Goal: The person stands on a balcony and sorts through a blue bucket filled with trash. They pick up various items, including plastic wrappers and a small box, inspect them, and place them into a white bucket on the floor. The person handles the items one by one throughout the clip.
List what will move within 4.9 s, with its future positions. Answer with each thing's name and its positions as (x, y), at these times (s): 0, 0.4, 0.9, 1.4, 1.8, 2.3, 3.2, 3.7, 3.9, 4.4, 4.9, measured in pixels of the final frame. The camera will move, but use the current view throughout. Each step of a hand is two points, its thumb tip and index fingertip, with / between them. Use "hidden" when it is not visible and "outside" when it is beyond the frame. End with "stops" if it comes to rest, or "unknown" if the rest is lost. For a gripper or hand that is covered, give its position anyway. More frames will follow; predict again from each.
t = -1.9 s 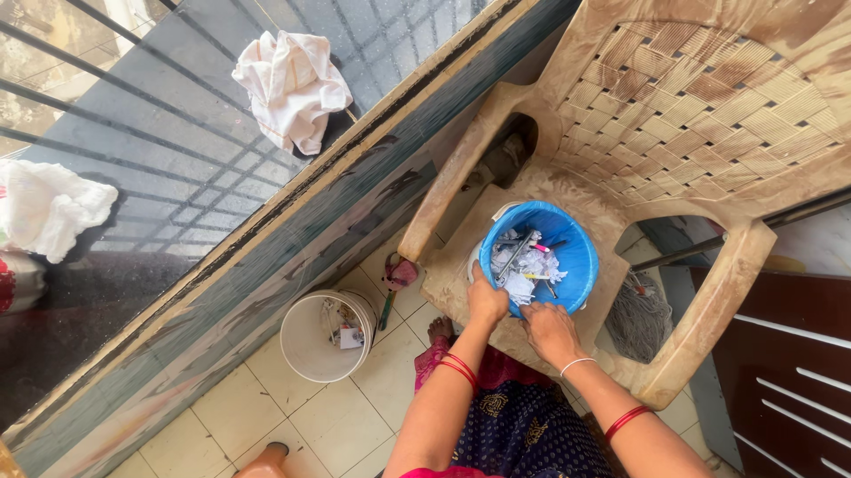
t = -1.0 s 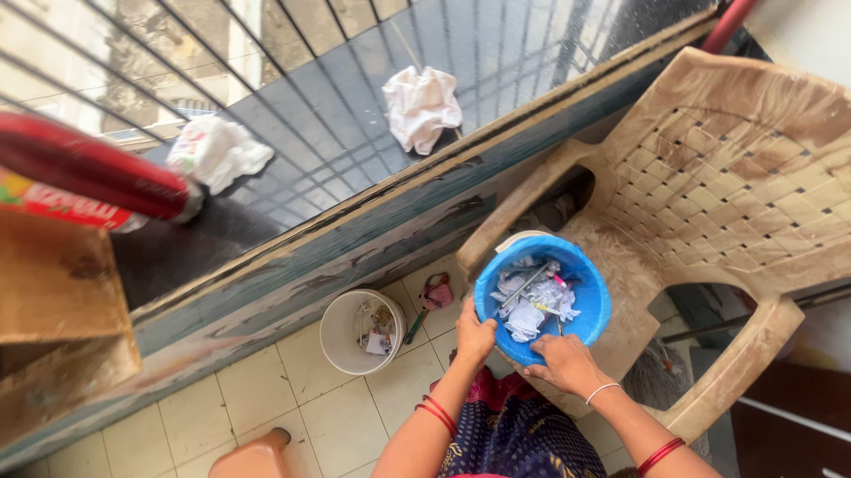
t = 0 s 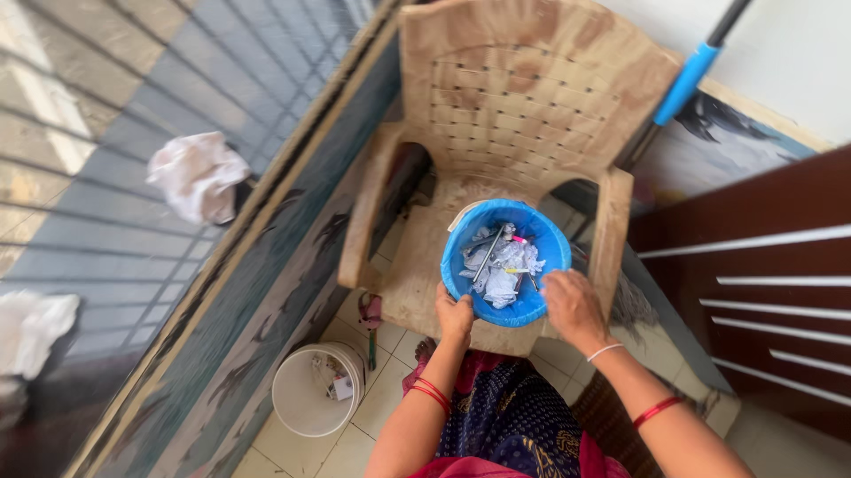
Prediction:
blue-lined trash bucket: (505, 262) (522, 268) (521, 265) (535, 265) (522, 279) (414, 263) (345, 235) (351, 229) (354, 229) stops
left hand: (468, 297)/(456, 277) (483, 291)/(476, 272) (479, 278)/(474, 256) (490, 275)/(487, 257) (468, 288)/(461, 265) (363, 309)/(350, 284) (288, 274)/(271, 261) (287, 265)/(270, 255) (288, 271)/(271, 259) (280, 263)/(270, 250) (314, 255)/(307, 243)
right hand: (540, 288)/(543, 284) (582, 270)/(581, 265) (564, 285)/(558, 276) (556, 297)/(575, 293) (537, 332)/(550, 300) (455, 336)/(445, 286) (371, 295)/(368, 267) (338, 314)/(339, 281) (333, 299)/(338, 277) (343, 238)/(338, 221) (366, 241)/(355, 235)

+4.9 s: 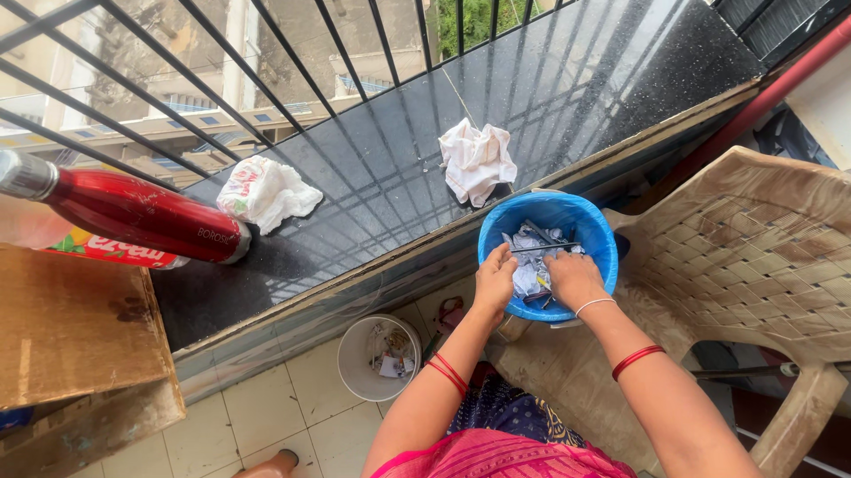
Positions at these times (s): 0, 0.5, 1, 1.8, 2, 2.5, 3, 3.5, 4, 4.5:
clear crumpled plastic wrapper: hidden (537, 242) (553, 249) (496, 290) (467, 311) (379, 369) (321, 402) hidden hidden hidden
left hand: (514, 260)/(507, 244) (518, 261)/(509, 243) (540, 269)/(526, 247) (519, 332)/(499, 298) (491, 352)/(471, 319) (400, 401)/(388, 370) (327, 418)/(324, 392) (303, 418)/(301, 400) (338, 399)/(340, 373) (440, 345)/(437, 317)
right hand: (556, 275)/(547, 263) (551, 265)/(555, 243) (583, 250)/(578, 244) (528, 300)/(520, 284) (500, 318)/(492, 305) (412, 380)/(405, 369) (337, 416)/(334, 405) (358, 385)/(356, 377) (370, 384)/(368, 375) (463, 335)/(457, 326)

